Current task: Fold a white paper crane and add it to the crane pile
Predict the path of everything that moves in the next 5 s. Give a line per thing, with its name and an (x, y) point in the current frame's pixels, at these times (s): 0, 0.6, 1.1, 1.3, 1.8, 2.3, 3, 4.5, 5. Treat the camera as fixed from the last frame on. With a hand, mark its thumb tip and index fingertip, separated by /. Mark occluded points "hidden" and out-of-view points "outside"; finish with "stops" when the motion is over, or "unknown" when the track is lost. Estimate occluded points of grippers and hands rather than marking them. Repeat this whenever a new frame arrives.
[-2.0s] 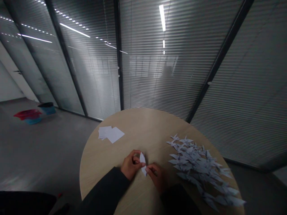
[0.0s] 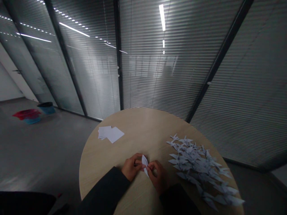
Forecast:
white folded paper crane: (145, 165) (147, 164) (146, 164) (147, 163) (147, 164) (147, 164) (148, 163) (152, 163) (151, 164)
left hand: (147, 167)/(145, 158) (143, 171)/(147, 158) (144, 169)/(146, 157) (145, 171)/(147, 159) (145, 171)/(148, 160) (145, 168)/(147, 160) (147, 166)/(147, 164) (145, 168)/(150, 165) (145, 165)/(148, 165)

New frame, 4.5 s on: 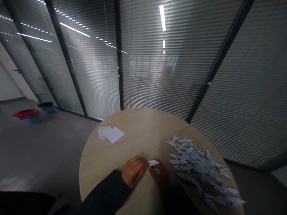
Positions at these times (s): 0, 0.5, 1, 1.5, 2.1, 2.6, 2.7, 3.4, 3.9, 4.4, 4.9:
white folded paper crane: (152, 163) (151, 164) (149, 164) (149, 163) (149, 167) (149, 169) (149, 169) (148, 169) (145, 164) (144, 166) (144, 168)
left hand: (145, 168)/(151, 166) (146, 165)/(148, 165) (145, 164)/(146, 163) (146, 166)/(147, 159) (148, 169)/(147, 162) (148, 170)/(148, 163) (149, 172)/(148, 163) (150, 173)/(147, 161) (145, 163)/(142, 154) (146, 161)/(144, 161) (142, 157)/(139, 148)
right hand: (150, 166)/(150, 166) (150, 166)/(150, 167) (149, 167)/(148, 167) (149, 165)/(149, 168) (148, 166)/(149, 166) (149, 166)/(149, 169) (149, 166)/(149, 169) (150, 165)/(150, 169) (148, 165)/(148, 168) (147, 168)/(145, 171) (145, 170)/(144, 175)

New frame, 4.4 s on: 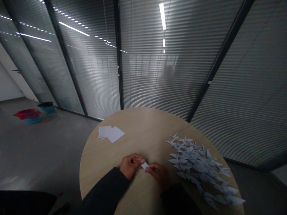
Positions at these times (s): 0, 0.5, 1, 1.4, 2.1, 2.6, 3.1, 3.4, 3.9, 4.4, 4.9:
white folded paper crane: (144, 165) (144, 167) (147, 166) (143, 163) (141, 164) (141, 166) (141, 167) (141, 169) (142, 170) (142, 170) (144, 174)
left hand: (146, 161)/(144, 161) (142, 157)/(140, 147) (148, 165)/(146, 154) (146, 159)/(142, 156) (144, 157)/(138, 152) (144, 159)/(139, 154) (145, 163)/(141, 156) (145, 164)/(142, 159) (144, 164)/(142, 162) (146, 167)/(143, 165) (148, 171)/(145, 169)
right hand: (147, 168)/(145, 171) (145, 169)/(144, 174) (146, 166)/(144, 171) (144, 169)/(141, 172) (145, 172)/(143, 165) (142, 179)/(141, 174) (140, 181)/(142, 178) (140, 184)/(142, 178) (141, 187)/(141, 178) (142, 176)/(143, 179) (149, 167)/(146, 169)

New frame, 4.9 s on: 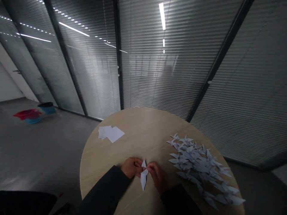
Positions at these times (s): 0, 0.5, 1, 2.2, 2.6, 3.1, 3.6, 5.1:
white folded paper crane: (144, 174) (144, 173) (143, 171) (147, 167) (147, 167) (147, 167) (146, 168) (150, 168)
left hand: (149, 171)/(145, 169) (148, 168)/(146, 167) (146, 164)/(145, 164) (150, 171)/(147, 163) (149, 168)/(146, 163) (150, 167)/(145, 164) (147, 161)/(145, 165) (145, 167)/(152, 163)
right hand: (149, 167)/(147, 169) (150, 167)/(147, 164) (147, 169)/(145, 170) (150, 164)/(150, 164) (149, 163)/(148, 163) (149, 163)/(149, 165) (148, 164)/(148, 166) (152, 162)/(150, 169)

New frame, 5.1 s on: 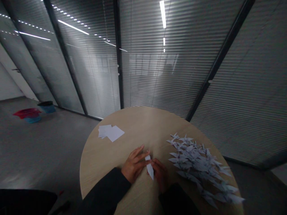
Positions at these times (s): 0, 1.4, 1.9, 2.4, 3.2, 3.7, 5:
left hand: (145, 166)/(152, 162) (144, 167)/(150, 163) (144, 168)/(150, 163) (144, 165)/(151, 164) (148, 162)/(148, 170) (145, 161)/(145, 170) (152, 176)/(148, 174)
right hand: (152, 161)/(150, 168) (149, 162)/(148, 157) (146, 163)/(145, 164) (147, 165)/(149, 163) (146, 167)/(148, 165) (149, 163)/(148, 167) (149, 164)/(149, 170)

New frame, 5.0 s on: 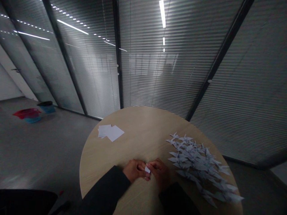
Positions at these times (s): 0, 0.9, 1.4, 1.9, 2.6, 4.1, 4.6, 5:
white folded paper crane: (147, 169) (147, 162) (147, 163) (145, 161) (143, 164) (146, 161) (146, 160) (144, 158)
left hand: (152, 176)/(148, 174) (145, 160)/(145, 160) (145, 160)/(145, 163) (143, 156)/(143, 158) (147, 162)/(144, 159) (142, 155)/(146, 154) (147, 166)/(148, 157) (145, 161)/(146, 155)
right hand: (148, 164)/(149, 170) (151, 160)/(151, 162) (152, 161)/(152, 164) (148, 162)/(147, 166) (145, 166)/(146, 173) (148, 163)/(149, 171) (149, 162)/(147, 170) unknown

